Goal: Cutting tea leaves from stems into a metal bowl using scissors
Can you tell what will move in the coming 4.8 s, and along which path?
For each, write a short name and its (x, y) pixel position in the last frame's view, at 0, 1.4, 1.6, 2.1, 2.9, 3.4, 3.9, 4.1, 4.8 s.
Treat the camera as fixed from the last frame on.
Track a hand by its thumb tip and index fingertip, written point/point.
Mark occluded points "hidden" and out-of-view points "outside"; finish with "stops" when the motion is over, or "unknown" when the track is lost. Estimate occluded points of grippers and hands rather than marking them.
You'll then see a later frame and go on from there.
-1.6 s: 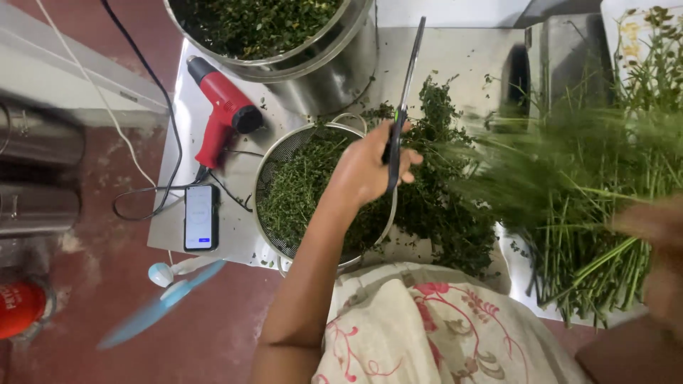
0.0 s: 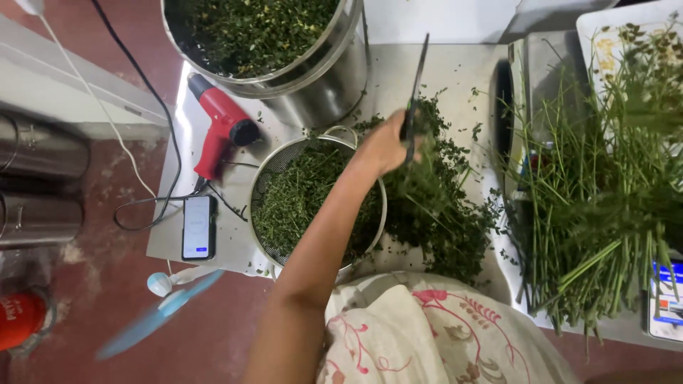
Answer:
black and green scissors: (411, 112) (413, 150) (408, 152) (311, 288) (310, 260) (315, 250) (308, 247) (310, 246) (305, 247)
thin forked leafy stem: (635, 208) (595, 164) (475, 156) (343, 175) (302, 206) (313, 207) (312, 220) (316, 206) (320, 201)
left hand: (431, 152)/(414, 117) (437, 172)/(404, 142) (436, 181)/(408, 142) (320, 327)/(355, 278) (300, 296)/(349, 263) (324, 277)/(347, 260) (304, 282)/(341, 243) (316, 274)/(341, 256) (303, 284)/(335, 252)
right hand: (655, 190)/(648, 189) (596, 223)/(583, 232) (512, 187)/(510, 192) (383, 189)/(383, 186) (337, 212)/(333, 211) (345, 210)/(347, 210) (343, 223)/(342, 220) (352, 214)/(352, 212) (356, 212)/(353, 207)

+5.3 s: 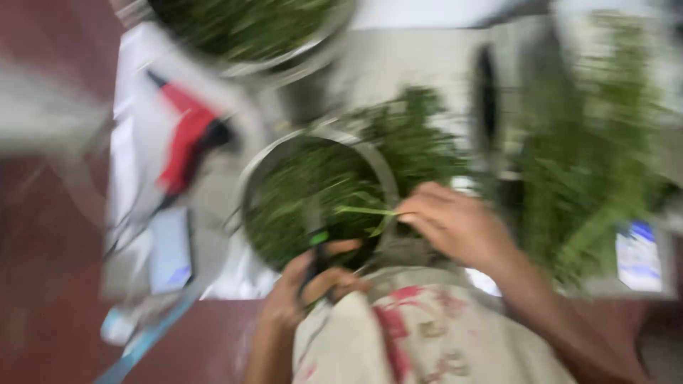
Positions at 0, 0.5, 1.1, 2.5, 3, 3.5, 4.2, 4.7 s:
black and green scissors: (318, 240) (322, 242) (314, 260) (357, 260) (348, 246) (309, 250) (326, 260) (331, 266)
short leafy stem: hidden hidden (436, 172) (326, 162) (324, 184) (326, 172) (323, 184) (332, 176)
left hand: (345, 275)/(352, 246) (342, 275)/(360, 247) (341, 305)/(359, 249) (368, 305)/(390, 257) (364, 291)/(361, 242) (333, 286)/(342, 244) (341, 306)/(369, 258) (343, 314)/(377, 276)
right hand: (406, 215)/(399, 214) (648, 139)/(667, 138) (452, 180)/(456, 180) (372, 187)/(371, 182) (367, 196)/(360, 197) (372, 189)/(363, 183) (372, 183)/(365, 189) (376, 173)/(373, 177)

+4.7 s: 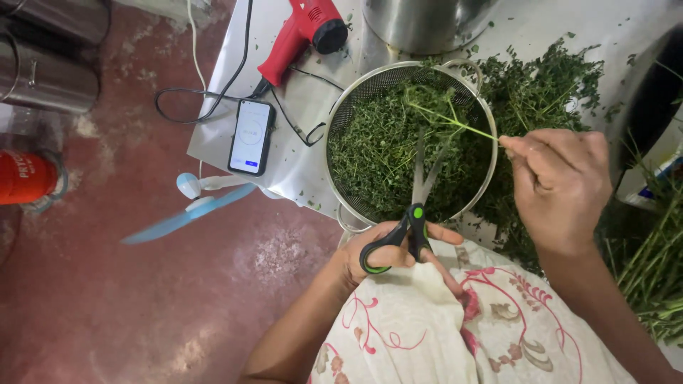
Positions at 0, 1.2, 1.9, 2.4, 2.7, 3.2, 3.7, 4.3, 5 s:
black and green scissors: (416, 214) (417, 205) (411, 207) (396, 214) (399, 206) (408, 195) (394, 166) (429, 185) (394, 154)
short leafy stem: (457, 123) (452, 158) (444, 162) (463, 147) (462, 161) (521, 149) (450, 164) (466, 227) (478, 190)
left hand: (414, 265)/(459, 244) (420, 245)/(447, 226) (402, 245)/(444, 230) (392, 256)/(428, 223) (388, 249)/(435, 215) (416, 238)/(442, 217) (420, 206)/(433, 168) (438, 231)/(454, 211) (424, 190)/(421, 167)
right hand: (510, 138)/(505, 141) (521, 167)/(504, 163) (505, 177)/(483, 167) (523, 166)/(505, 156) (522, 177)/(501, 168) (552, 175)/(537, 156) (488, 202)/(468, 185) (495, 232)/(479, 232) (530, 212)/(520, 198)

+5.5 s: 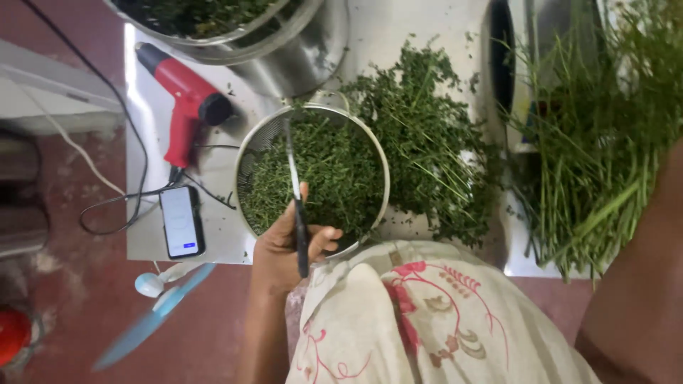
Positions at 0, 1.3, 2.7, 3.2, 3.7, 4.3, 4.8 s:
black and green scissors: (299, 208) (315, 224) (372, 193) (322, 264) (316, 262) (330, 241) (332, 220)
long branched leafy stem: hidden (413, 119) (447, 118) (299, 137) (302, 109) (279, 153) (291, 176)
left hand: (332, 232)/(307, 188) (337, 264)/(325, 217) (387, 216)/(405, 202) (336, 309)/(351, 258) (299, 319)/(357, 248) (328, 275)/(365, 243) (345, 249)/(365, 226)

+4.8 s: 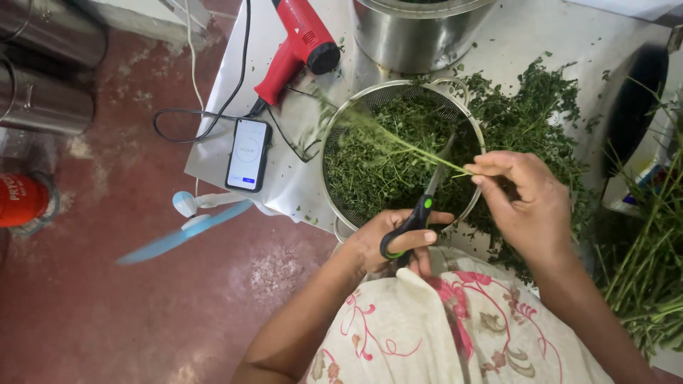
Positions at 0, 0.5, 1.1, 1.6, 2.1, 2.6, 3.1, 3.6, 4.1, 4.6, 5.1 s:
black and green scissors: (425, 205) (397, 226) (391, 231) (415, 238) (416, 232) (418, 212) (417, 224) (397, 208) (409, 214) (406, 210) (413, 210)
long branched leafy stem: (411, 147) (453, 135) (433, 138) (443, 137) (431, 155) (419, 162) (455, 129) (474, 141) (465, 156) (470, 160) (455, 165)
left hand: (435, 237)/(451, 222) (404, 266)/(430, 240) (382, 274)/(439, 238) (411, 287)/(456, 261) (412, 277)/(455, 259) (427, 248)/(447, 248) (416, 265)/(453, 240) (397, 250)/(438, 234) (399, 259)/(449, 243) (391, 248)/(443, 240) (403, 248)/(446, 237)
right hand: (476, 175)/(479, 161) (510, 184)/(504, 168) (453, 161)/(452, 146) (478, 151)/(455, 142) (462, 162)/(439, 166) (465, 177)/(441, 173) (507, 154)/(485, 150) (524, 159)/(502, 155) (512, 172)/(487, 171) (511, 176)/(490, 174) (481, 180)/(467, 161)

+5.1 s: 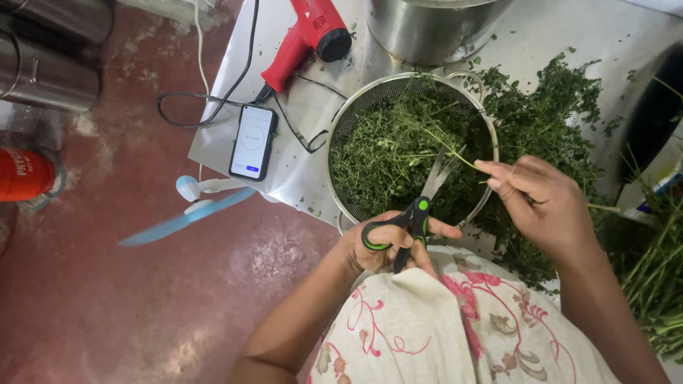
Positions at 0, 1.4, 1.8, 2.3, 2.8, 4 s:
black and green scissors: (422, 207) (423, 201) (396, 185) (415, 205) (433, 213) (431, 209)
long branched leafy stem: (470, 163) (498, 202) outside hidden hidden hidden
bushy leafy stem: hidden hidden hidden hidden (546, 178) (486, 104)
left hand: (409, 246)/(454, 236) (427, 223)/(452, 217) (408, 206)/(421, 196) (391, 219)/(436, 222) (413, 229)/(462, 219) (449, 256)/(452, 193)
right hand: (496, 181)/(482, 159) (519, 219)/(499, 193) outside outside (548, 213)/(553, 204) (522, 159)/(532, 156)

